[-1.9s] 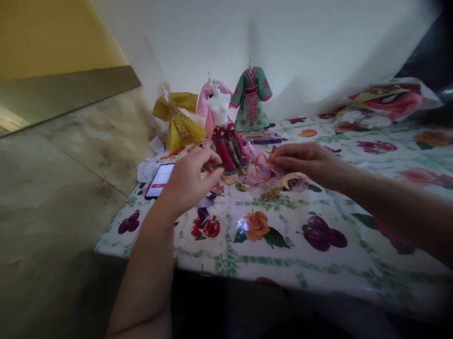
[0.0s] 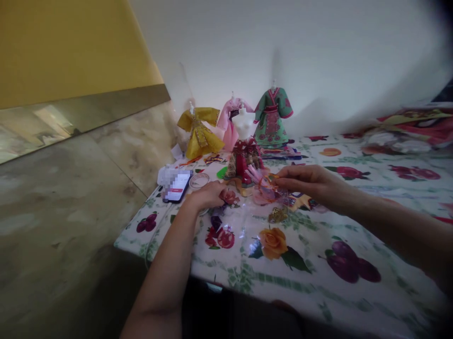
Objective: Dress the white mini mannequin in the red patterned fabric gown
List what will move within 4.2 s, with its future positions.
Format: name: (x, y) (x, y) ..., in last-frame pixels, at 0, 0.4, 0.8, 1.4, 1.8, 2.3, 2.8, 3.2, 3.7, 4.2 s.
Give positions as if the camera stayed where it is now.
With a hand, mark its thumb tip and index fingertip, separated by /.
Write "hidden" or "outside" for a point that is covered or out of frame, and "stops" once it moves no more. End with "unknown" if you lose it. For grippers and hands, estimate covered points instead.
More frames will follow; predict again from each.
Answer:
clear plastic bag of pink ribbons and gold trinkets: (267, 193) (266, 193) (267, 193) (270, 193) (273, 194) (271, 192) (276, 191) (279, 191) (272, 196) (257, 191)
purple patterned fabric strip: (217, 219) (217, 219) (217, 219) (218, 212) (218, 195) (214, 179) (218, 176) (218, 176) hidden hidden
left hand: (221, 202)/(227, 200) (224, 196)/(226, 193) (224, 200)/(229, 196) (221, 193)/(224, 187) (207, 178)/(211, 172) (198, 170)/(196, 164) unknown
right hand: (276, 182)/(279, 191) (276, 182)/(277, 191) (276, 183)/(278, 191) (283, 184)/(282, 191) (282, 183)/(284, 192) (279, 183)/(279, 193) (282, 182)/(287, 194) (284, 181)/(290, 193) (281, 183)/(280, 195) (280, 186)/(267, 185)

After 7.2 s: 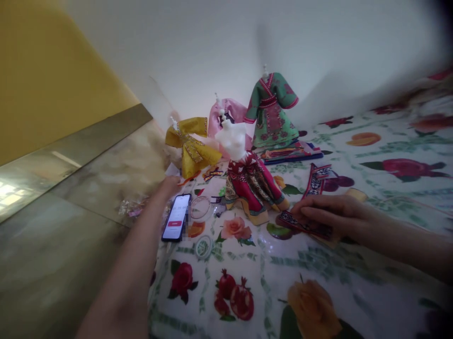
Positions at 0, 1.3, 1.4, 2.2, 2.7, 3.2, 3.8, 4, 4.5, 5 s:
purple patterned fabric strip: hidden (216, 189) (209, 187) (275, 241) (310, 228) (379, 285) (387, 296) stops
thin peach ribbon: hidden hidden hidden hidden hidden hidden hidden (432, 228) outside outside
right hand: (300, 211)/(295, 218) (324, 210)/(309, 217) (324, 211)/(310, 219) (324, 270)/(288, 241) (358, 269)/(354, 275) (452, 318)/(445, 315) outside outside/(445, 227) outside outside

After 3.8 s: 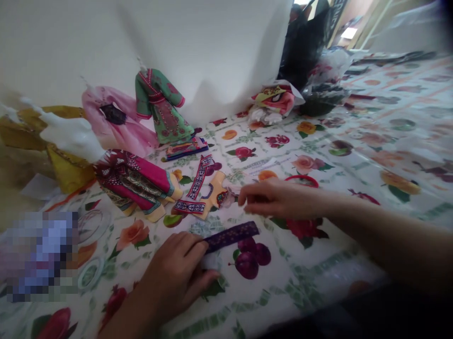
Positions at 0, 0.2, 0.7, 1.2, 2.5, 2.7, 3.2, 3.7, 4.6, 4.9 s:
thin peach ribbon: hidden (241, 188) (239, 184) (224, 195) (180, 230) (148, 233) (103, 244) (55, 259) (0, 278) outside
left hand: (214, 267)/(210, 250) (208, 269)/(208, 246) (196, 245)/(201, 236) (233, 216)/(218, 177) (175, 233)/(184, 229) (148, 240)/(160, 231) (129, 249)/(116, 237) (84, 252)/(79, 243) outside/(16, 270) (10, 270)/(36, 267)
right hand: (248, 208)/(244, 209) (248, 189)/(246, 186) (243, 187)/(246, 189) (240, 204)/(241, 204) (186, 245)/(204, 243) (144, 240)/(164, 248) (100, 236)/(94, 247) (46, 258)/(37, 262) outside outside

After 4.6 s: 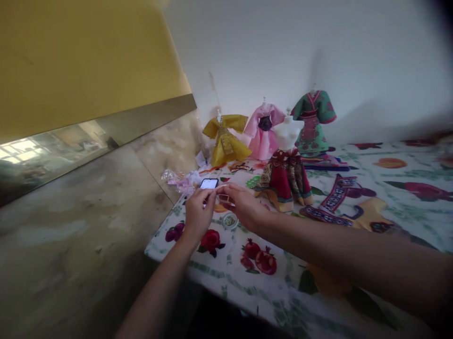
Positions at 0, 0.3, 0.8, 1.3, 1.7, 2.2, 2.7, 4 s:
clear plastic bag of pink ribbons and gold trinkets: (180, 180) (180, 180) (180, 180) (178, 184) (180, 186) (175, 187) (171, 186) (189, 184)
thin peach ribbon: (219, 193) (217, 187) (201, 188) (155, 184) (158, 184) (170, 185) (167, 187) (192, 182)
left hand: (215, 193)/(219, 193) (221, 192)/(225, 197) (210, 193)/(212, 200) (157, 184)/(162, 187) (158, 184)/(163, 185) (172, 183)/(174, 184) (168, 187)/(169, 187) (187, 184)/(189, 189)
right hand: (221, 189)/(221, 191) (219, 186)/(214, 187) (203, 186)/(198, 188) (177, 178)/(178, 178) (169, 175)/(174, 175) (176, 179)/(181, 176) (170, 182)/(169, 181) (195, 183)/(194, 184)

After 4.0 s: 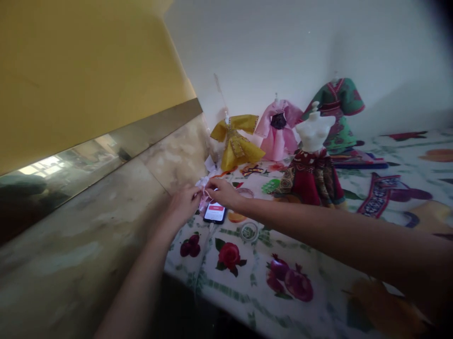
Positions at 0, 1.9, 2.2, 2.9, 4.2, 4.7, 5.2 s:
purple patterned fabric strip: hidden (430, 298) (430, 298) (430, 298) (425, 294) (420, 280) (424, 285)
right hand: (207, 192)/(207, 194) (195, 209)/(199, 199) (244, 219)/(248, 218) outside outside outside outside

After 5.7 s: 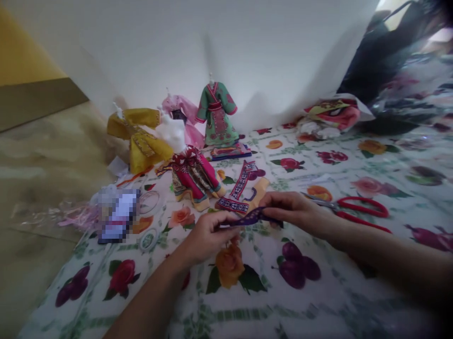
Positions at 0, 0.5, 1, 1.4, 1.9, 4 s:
left hand: (243, 228)/(242, 230) (243, 229)/(242, 216) (229, 224)/(229, 220) (228, 228)/(223, 229) (223, 227)/(221, 230) (162, 191)/(157, 176)
right hand: (261, 211)/(263, 215) (262, 213)/(263, 217) (266, 211)/(261, 210) (270, 213)/(262, 212) (270, 214)/(263, 213) unknown

